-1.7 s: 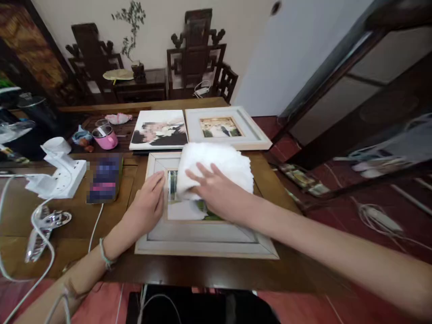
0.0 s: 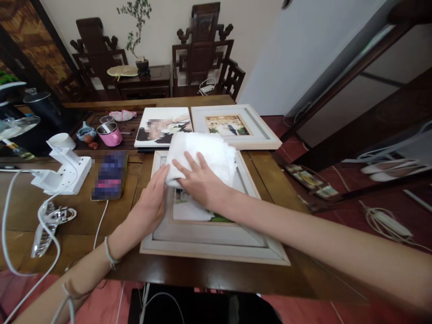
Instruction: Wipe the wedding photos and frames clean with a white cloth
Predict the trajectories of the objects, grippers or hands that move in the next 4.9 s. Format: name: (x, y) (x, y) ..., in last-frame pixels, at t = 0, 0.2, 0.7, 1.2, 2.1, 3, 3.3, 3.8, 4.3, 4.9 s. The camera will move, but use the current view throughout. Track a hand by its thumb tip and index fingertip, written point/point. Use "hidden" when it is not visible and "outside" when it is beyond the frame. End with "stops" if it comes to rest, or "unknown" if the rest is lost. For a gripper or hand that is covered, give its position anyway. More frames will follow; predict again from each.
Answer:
white fluffy cloth: (203, 160) (204, 190) (259, 189) (302, 223) (224, 153) (257, 232) (216, 228) (286, 192) (184, 152) (262, 154)
left hand: (165, 189)/(172, 167) (170, 189)/(173, 168) (170, 191)/(175, 177) (158, 195)/(174, 176) stops
right hand: (186, 183)/(178, 180) (184, 220)/(173, 214) (265, 216)/(232, 216) (284, 255)/(268, 266) (234, 171)/(208, 176) (228, 267)/(232, 276) (204, 281)/(193, 269) (306, 221)/(274, 232) (184, 169)/(170, 171) (269, 169)/(241, 176)

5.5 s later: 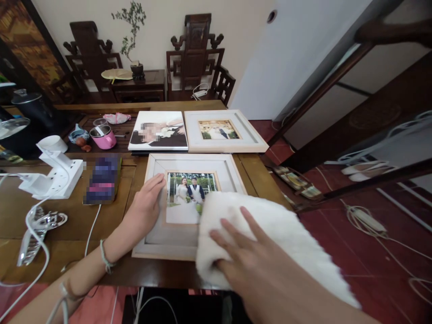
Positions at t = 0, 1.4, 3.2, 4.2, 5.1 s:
white fluffy cloth: (260, 241) (192, 212) (247, 135) (223, 159) (218, 159)
left hand: (153, 196)/(169, 181) (160, 188)/(164, 173) (151, 194)/(169, 182) (155, 192)/(167, 175) (157, 191)/(168, 177)
right hand: (218, 272)/(216, 272) (175, 252)/(167, 247) (283, 173)/(237, 167) (227, 183)/(198, 176) (218, 181)/(191, 172)

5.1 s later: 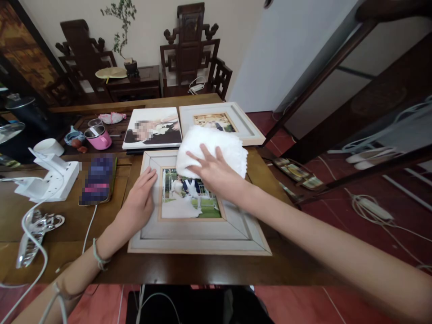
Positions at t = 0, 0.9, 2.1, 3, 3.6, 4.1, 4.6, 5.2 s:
white fluffy cloth: (212, 154) (204, 163) (240, 234) (227, 207) (295, 230) (286, 228) stops
framed garden wedding photo: (190, 193) (190, 193) (190, 193) (186, 192) (159, 168) (239, 109) (279, 106) (357, 58)
framed golden-toned wedding photo: (214, 121) (214, 121) (214, 121) (214, 121) (214, 121) (210, 121) (206, 120) (228, 99)
left hand: (151, 190)/(161, 175) (151, 190)/(161, 175) (158, 187)/(158, 170) (150, 195)/(142, 182) (109, 200)/(115, 189) (184, 106)/(194, 108) (198, 135)/(199, 135) (207, 127)/(206, 122)
right hand: (212, 177)/(186, 169) (201, 187)/(178, 183) (222, 274)/(201, 267) (254, 251)/(207, 244) (291, 261)/(271, 265) (325, 144)/(313, 129) (353, 144)/(351, 125) outside

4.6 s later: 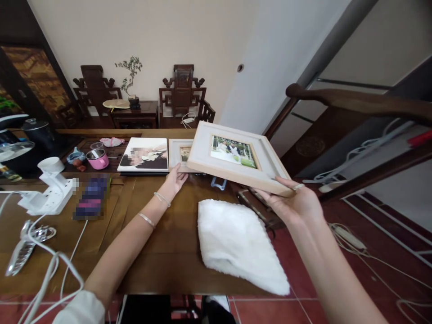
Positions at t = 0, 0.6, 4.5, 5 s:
white fluffy cloth: (238, 243) (238, 243) (227, 231) (228, 233)
framed garden wedding photo: (235, 151) (264, 134) (194, 154) (194, 154)
framed golden-toned wedding photo: (187, 154) (200, 143) hidden (146, 226)
right hand: (276, 182)/(275, 169) (317, 178)/(317, 161) (248, 235)/(258, 224) (217, 262)/(216, 263)

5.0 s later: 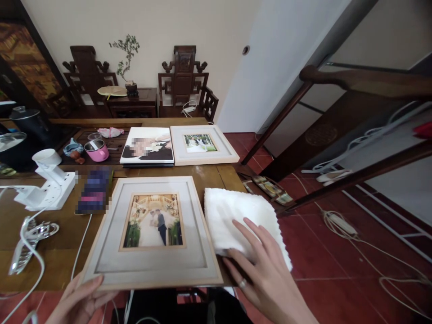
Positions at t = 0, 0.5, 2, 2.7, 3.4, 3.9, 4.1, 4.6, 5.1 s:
white fluffy cloth: (244, 227) (267, 210) (217, 196) (219, 225) (216, 219) (215, 215) (209, 236) (202, 197) (193, 178)
framed golden-toned wedding photo: (153, 221) hidden (177, 205) stops
right hand: (233, 257)/(232, 259) (294, 204)/(293, 207) (226, 214)/(203, 213) (219, 240)/(195, 239) (212, 238)/(194, 238) (217, 238)/(190, 232) (218, 262)/(181, 248) (207, 221)/(178, 211) (195, 198)/(170, 189)

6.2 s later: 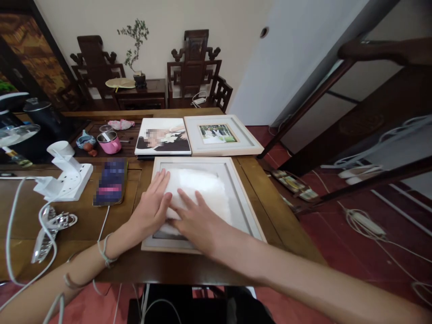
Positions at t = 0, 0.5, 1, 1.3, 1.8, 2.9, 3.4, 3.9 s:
white fluffy cloth: (197, 200) (201, 232) (219, 233) (229, 233) (268, 183) (272, 202) (245, 164) (249, 203)
left hand: (171, 191)/(170, 174) (160, 196)/(172, 182) (159, 197)/(172, 183) (160, 196)/(173, 183) (160, 199)/(176, 184) (161, 195)/(172, 182) (159, 196)/(172, 183) (163, 196)/(172, 184)
right hand: (186, 231)/(169, 223) (210, 268)/(182, 258) unknown

